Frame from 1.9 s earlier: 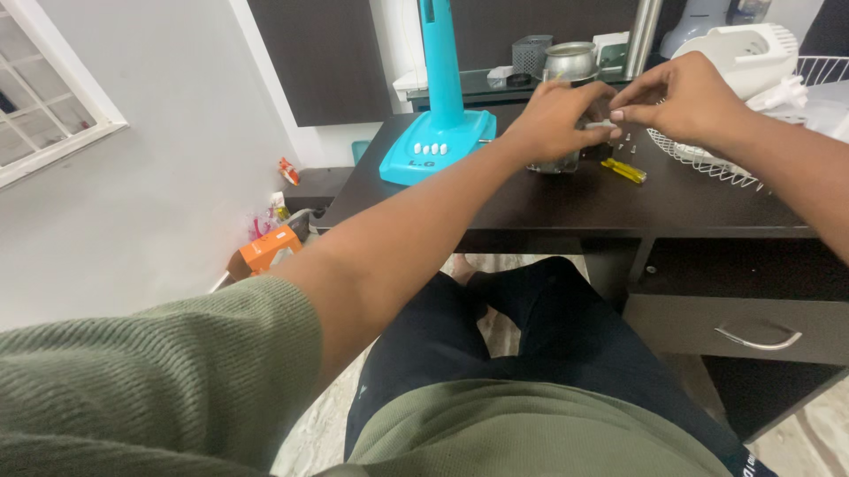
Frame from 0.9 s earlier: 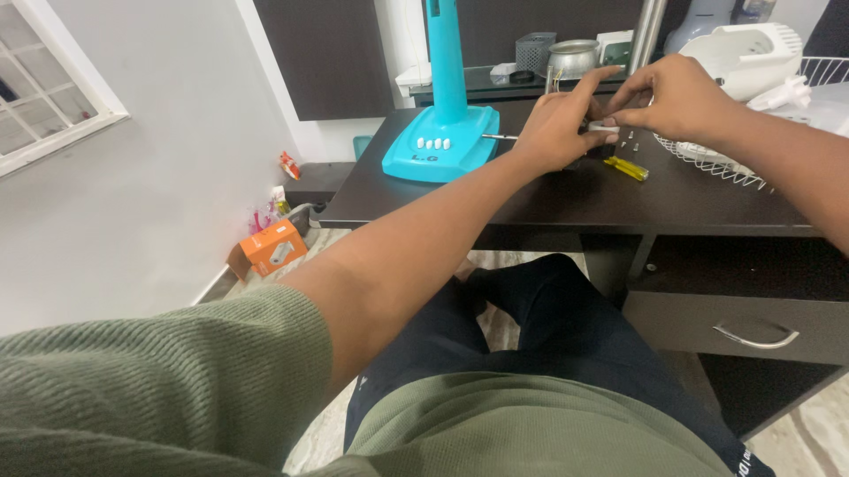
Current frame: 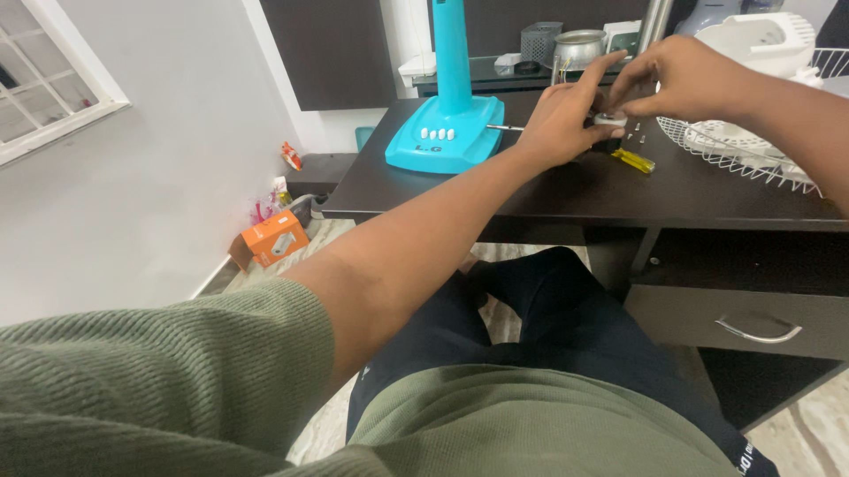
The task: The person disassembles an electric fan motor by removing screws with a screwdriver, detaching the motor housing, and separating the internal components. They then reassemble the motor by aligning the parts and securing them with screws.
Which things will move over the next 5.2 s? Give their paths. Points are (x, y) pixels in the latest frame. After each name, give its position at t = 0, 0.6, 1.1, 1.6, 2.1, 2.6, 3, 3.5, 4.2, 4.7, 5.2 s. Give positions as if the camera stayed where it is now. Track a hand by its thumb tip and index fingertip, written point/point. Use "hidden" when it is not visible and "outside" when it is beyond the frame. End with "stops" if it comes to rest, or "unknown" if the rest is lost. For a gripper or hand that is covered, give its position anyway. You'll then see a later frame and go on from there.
left hand: (621, 135)/(620, 51) (623, 136)/(616, 38) (605, 132)/(609, 60) (599, 156)/(546, 53) (600, 156)/(546, 52) (605, 150)/(590, 62) (602, 161)/(607, 101) (592, 159)/(599, 106) (590, 158)/(599, 108) stops
right hand: (627, 113)/(619, 101) (626, 108)/(623, 100) (620, 114)/(620, 103) (618, 116)/(612, 105) (619, 111)/(604, 103) (621, 94)/(613, 80) (637, 89)/(635, 75) (639, 94)/(634, 89) (638, 106)/(634, 106) (624, 116)/(627, 111) (620, 121)/(627, 115)

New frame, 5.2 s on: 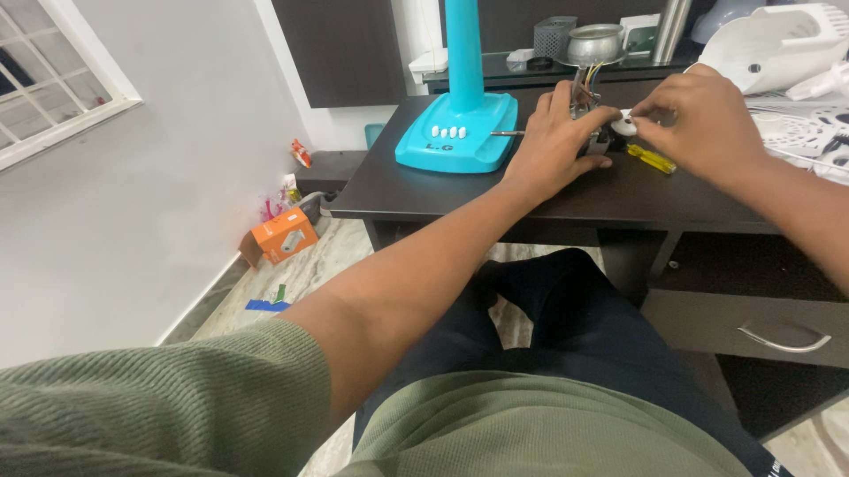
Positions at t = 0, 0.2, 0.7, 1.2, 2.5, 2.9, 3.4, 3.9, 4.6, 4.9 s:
yellow-handled screwdriver: (649, 156) (649, 156) (649, 156) (649, 156) (649, 156) (649, 156) (674, 104) (669, 54) (652, 60) (650, 63)
right hand: (636, 123)/(644, 117) (639, 123)/(645, 118) (636, 123)/(642, 119) (644, 118)/(639, 107) (631, 123)/(644, 104) (654, 143)/(666, 124) (680, 107)/(692, 94) (693, 13)/(705, 14) (658, 29)/(689, 25) (655, 28)/(682, 18)

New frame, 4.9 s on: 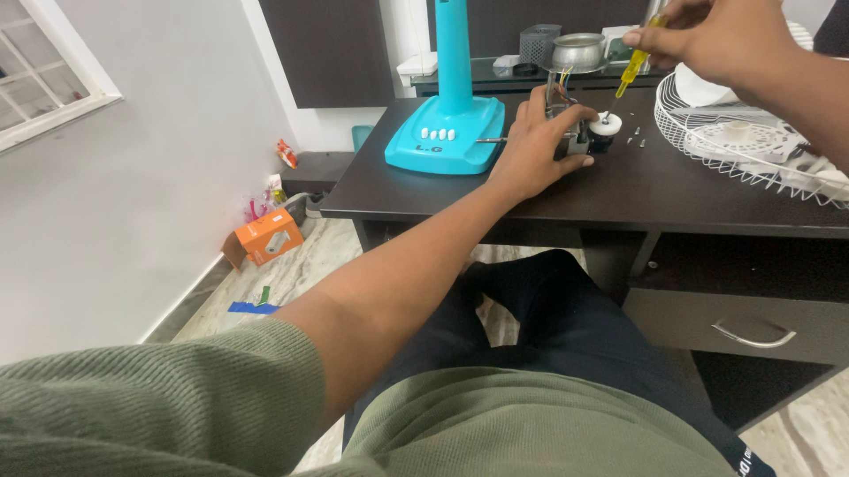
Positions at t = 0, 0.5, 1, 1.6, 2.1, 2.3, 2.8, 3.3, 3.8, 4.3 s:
yellow-handled screwdriver: (631, 72) (637, 72) (655, 100) (646, 105) (649, 111) (651, 108) (652, 114) (643, 90) (641, 96) hidden
right hand: (636, 38)/(661, 29) (639, 49)/(669, 39) (618, 119)/(620, 110) (615, 130)/(621, 121) (610, 121)/(625, 131) (611, 122)/(630, 131) (608, 123)/(620, 126) (612, 123)/(621, 118) (617, 126)/(618, 116) (616, 123)/(622, 111)

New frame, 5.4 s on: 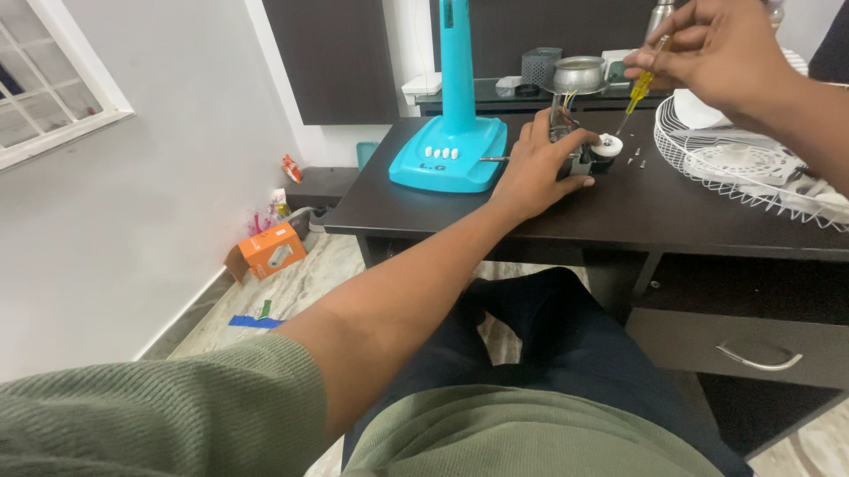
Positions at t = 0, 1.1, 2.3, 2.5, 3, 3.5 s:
yellow-handled screwdriver: (639, 89) (634, 93) (628, 112) (627, 111) (629, 114) (636, 110)
right hand: (654, 49)/(656, 39) (647, 53)/(649, 44) (625, 107)/(647, 81) (633, 108)/(647, 86) (625, 109)/(653, 91) (637, 125)/(646, 102)

